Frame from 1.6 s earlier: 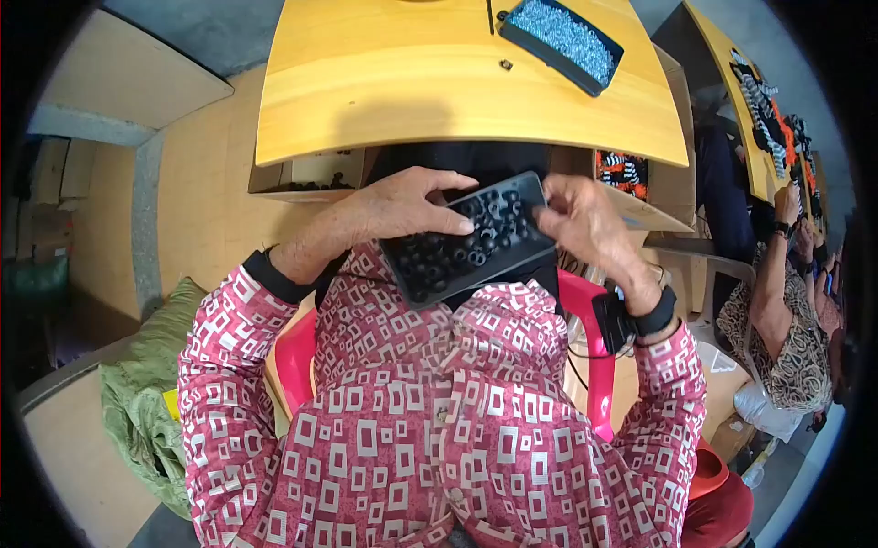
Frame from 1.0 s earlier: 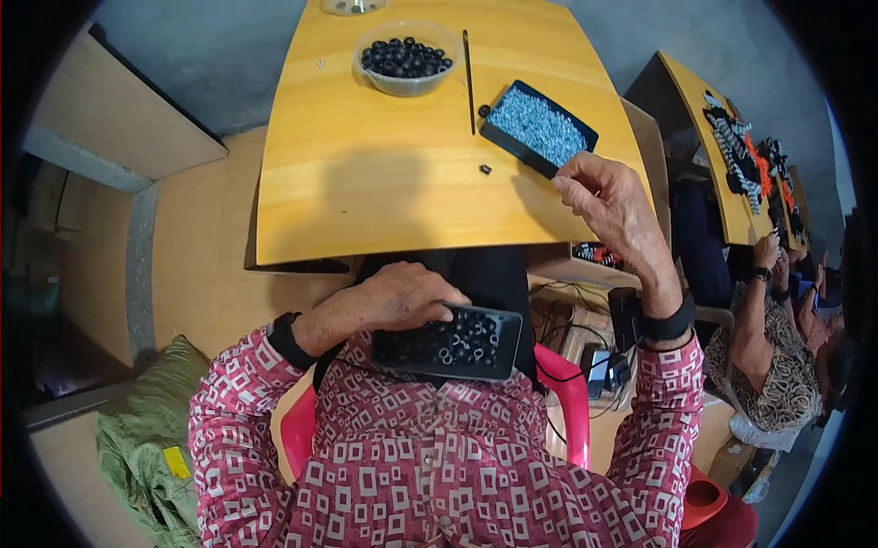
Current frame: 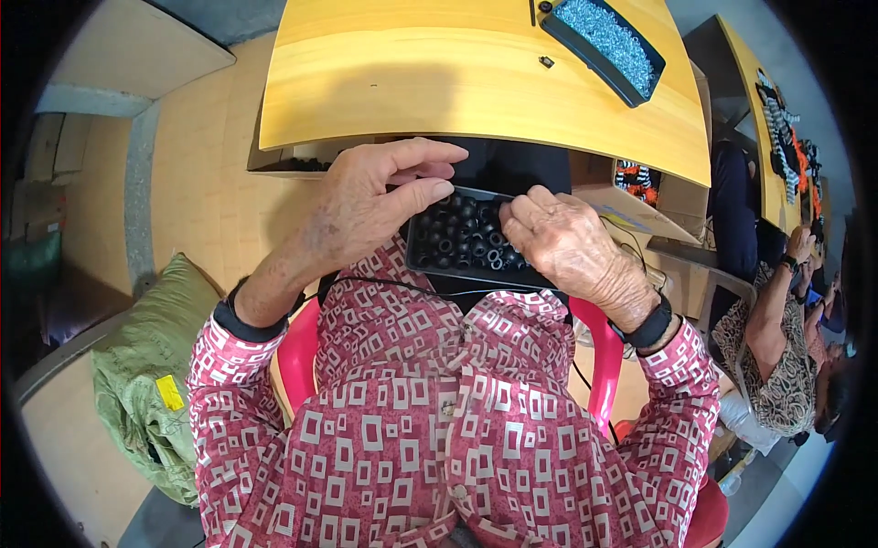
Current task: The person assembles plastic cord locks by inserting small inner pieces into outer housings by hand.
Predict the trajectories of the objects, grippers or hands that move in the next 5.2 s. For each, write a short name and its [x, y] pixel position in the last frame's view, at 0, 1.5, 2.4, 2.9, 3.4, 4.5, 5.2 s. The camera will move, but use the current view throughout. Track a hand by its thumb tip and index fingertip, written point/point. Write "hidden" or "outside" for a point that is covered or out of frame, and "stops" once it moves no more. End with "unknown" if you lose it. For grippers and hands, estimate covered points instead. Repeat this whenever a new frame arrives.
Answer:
black rectangular tray of cord lock housings: [483, 237] [516, 246] stops
round black cord lock housing: hidden [511, 183] [536, 156] [550, 140] [595, 158] [604, 215] [595, 217]
small metal spring: hidden hidden hidden [640, 65] [631, 176] [636, 223] [603, 220]
left hand: [443, 189]/[459, 158] [503, 178]/[515, 171] unknown
right hand: [525, 242]/[520, 224] [609, 34]/[608, 29] [617, 41]/[616, 28] [637, 70]/[642, 68] [632, 189]/[643, 174] [636, 238]/[655, 218] [617, 245]/[635, 222]

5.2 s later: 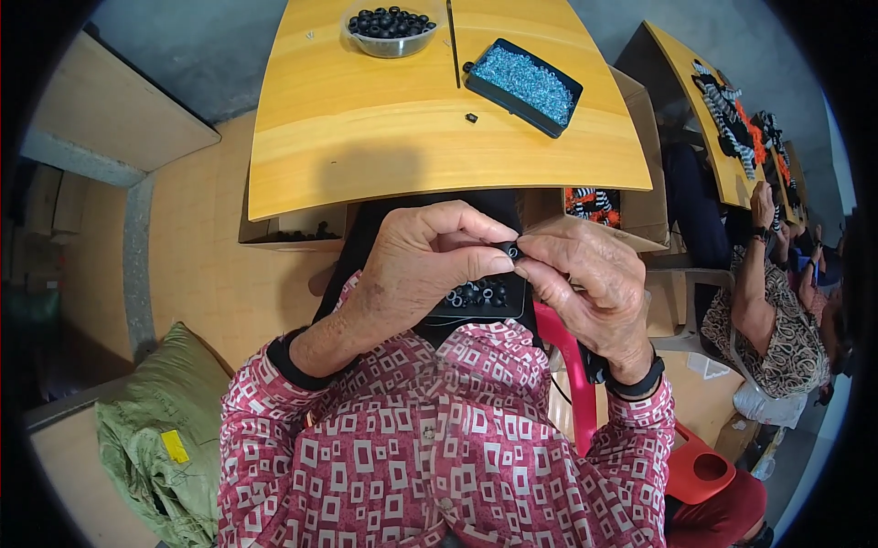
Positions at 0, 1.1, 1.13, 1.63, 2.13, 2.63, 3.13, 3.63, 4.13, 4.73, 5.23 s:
round black cord lock housing: [508, 252] [457, 228] [456, 226] [467, 198] [524, 197] [533, 206] [532, 214] [536, 221] [534, 228] [530, 228] [526, 229]
small metal spring: [512, 252] [460, 229] [460, 226] [470, 198] [526, 198] [536, 208] [534, 215] [536, 221] [538, 228] hidden hidden
small black cord lock plunger: [471, 118] [471, 118] [471, 120] [494, 126] [571, 189] [586, 191] [569, 199] [555, 206] [553, 214] [536, 221] hidden
left hand: [500, 265]/[508, 239] [447, 236]/[457, 219] [444, 234]/[455, 217] [454, 205]/[463, 186] [512, 206]/[522, 178] [521, 213]/[530, 193] [521, 222]/[529, 202] [527, 227]/[534, 210] [524, 235]/[532, 217] [524, 233]/[530, 219] [513, 221]/[521, 221]
right hand: [526, 268]/[532, 247] [495, 128]/[495, 116] [488, 127]/[490, 115] [501, 148]/[511, 145] [554, 209]/[554, 189] [566, 219]/[570, 196] [560, 226]/[565, 201] [555, 227]/[558, 203] [555, 228]/[557, 206] [542, 239]/[545, 212] [528, 240]/[536, 210]

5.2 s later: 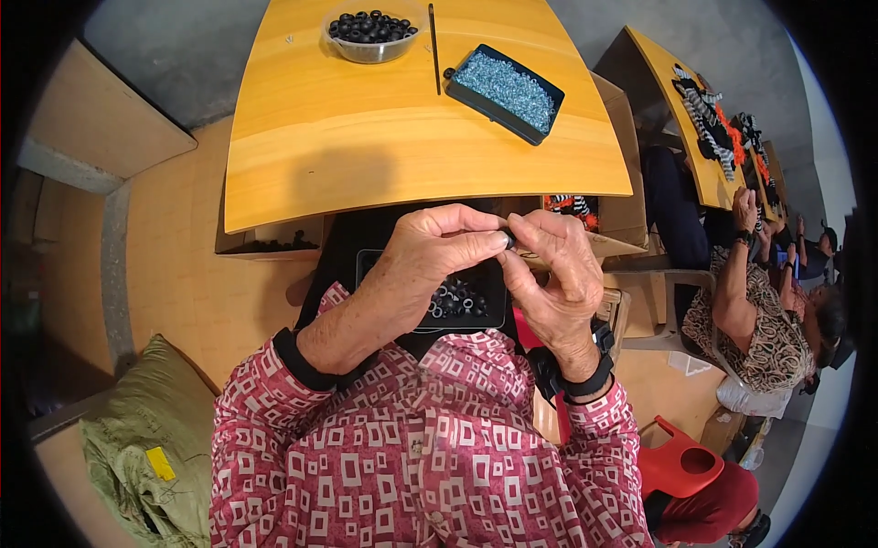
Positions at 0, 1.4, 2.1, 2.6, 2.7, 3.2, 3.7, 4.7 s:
round black cord lock housing: [506, 240] [446, 345] [453, 340] [464, 330] [465, 329] [464, 328] [469, 328] [475, 330]
left hand: [493, 232]/[501, 231] [437, 334]/[441, 295] [442, 331]/[450, 282] [455, 333]/[462, 319] [456, 331]/[462, 320] [454, 331]/[462, 321] [462, 332]/[466, 294] [466, 328]/[473, 293]
right hand: [509, 250]/[517, 221] [447, 344]/[453, 322] [454, 356]/[455, 322] [464, 344]/[466, 311] [463, 343]/[464, 309] [464, 342]/[469, 299] [471, 343]/[478, 310] [474, 336]/[484, 318]

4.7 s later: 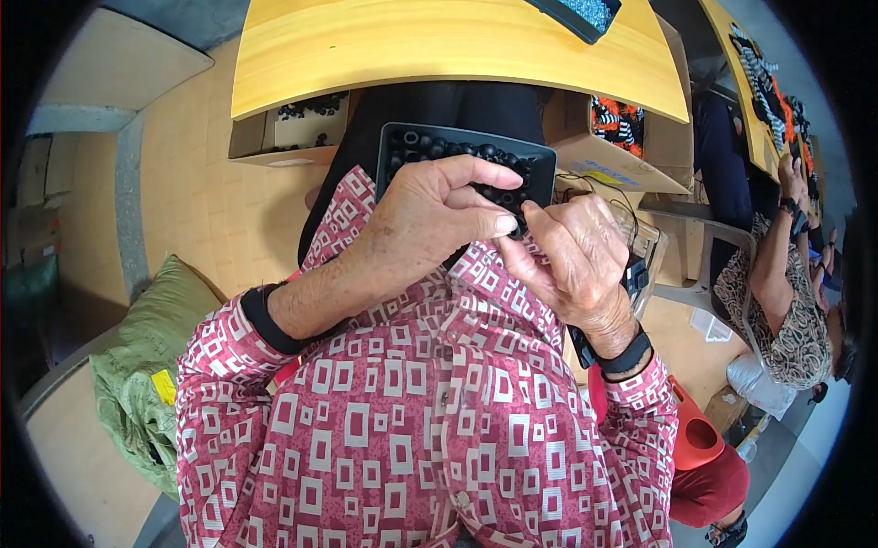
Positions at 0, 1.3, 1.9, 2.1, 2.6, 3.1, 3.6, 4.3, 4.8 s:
round black cord lock housing: [516, 227] [516, 233] [530, 239] [533, 241] [526, 232] [536, 237] [534, 235] [533, 230] [522, 236]
small black cord lock plunger: hidden hidden hidden hidden hidden [559, 228] [547, 234] [546, 232] [530, 243]
left hand: [505, 223]/[515, 185] [509, 238]/[512, 209] [516, 246]/[521, 228] [520, 246]/[522, 233] [514, 228]/[524, 214] [520, 250]/[536, 217] [521, 246]/[530, 220] [513, 242]/[525, 213] [509, 236]/[519, 179]
right hand: [513, 236]/[529, 212] [518, 250]/[539, 233] [530, 253]/[555, 222] [530, 255]/[555, 225] [532, 247]/[546, 214] [568, 242]/[571, 224] [557, 244]/[553, 224] [559, 238]/[553, 222] [535, 256]/[533, 222]

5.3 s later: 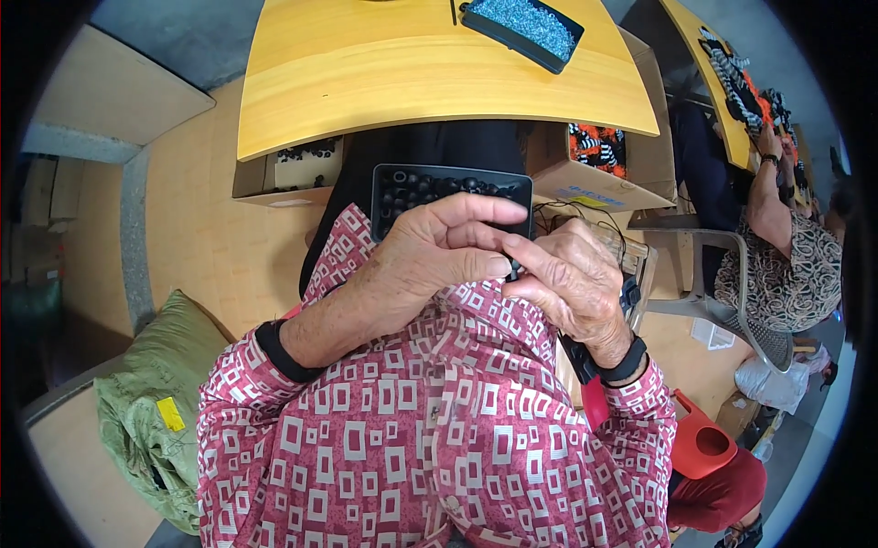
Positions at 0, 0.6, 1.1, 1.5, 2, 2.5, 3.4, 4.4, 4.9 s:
round black cord lock housing: [512, 269] [503, 265] [495, 256] [510, 252] [497, 246] [493, 238] [484, 252] [480, 260] [476, 299]
left hand: [502, 264]/[516, 207] [497, 262]/[509, 219] [488, 265]/[493, 246] [488, 261]/[495, 256] [485, 257]/[482, 256] [475, 242]/[472, 243] [479, 257]/[482, 268] [477, 267]/[485, 219] [473, 332]/[498, 252]
right hand: [504, 297]/[508, 243] [499, 286]/[504, 239] [499, 275]/[506, 238] [507, 272]/[522, 231] [495, 265]/[508, 224] [492, 262]/[506, 223] [486, 273]/[501, 248] [481, 277]/[500, 262] [477, 311]/[493, 295]

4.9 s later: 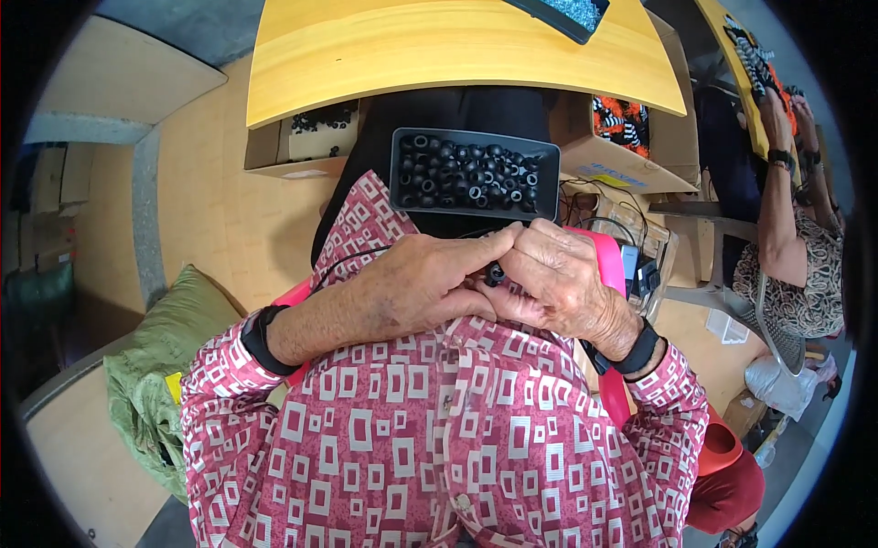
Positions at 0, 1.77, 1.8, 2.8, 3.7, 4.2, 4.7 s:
round black cord lock housing: [494, 274] [515, 199] [515, 198] [514, 220] [526, 229] [529, 222] [535, 227]
left hand: [490, 309]/[519, 225] [498, 198]/[517, 166] [498, 199]/[516, 171] [505, 225]/[514, 206] [514, 240]/[529, 212] [508, 226]/[520, 213] [514, 218]/[523, 209]
right hand: [495, 286]/[512, 270] [521, 235]/[545, 204] [519, 235]/[543, 207] [525, 241]/[542, 229] [530, 252]/[542, 229] [513, 251]/[534, 197] [520, 250]/[538, 205]

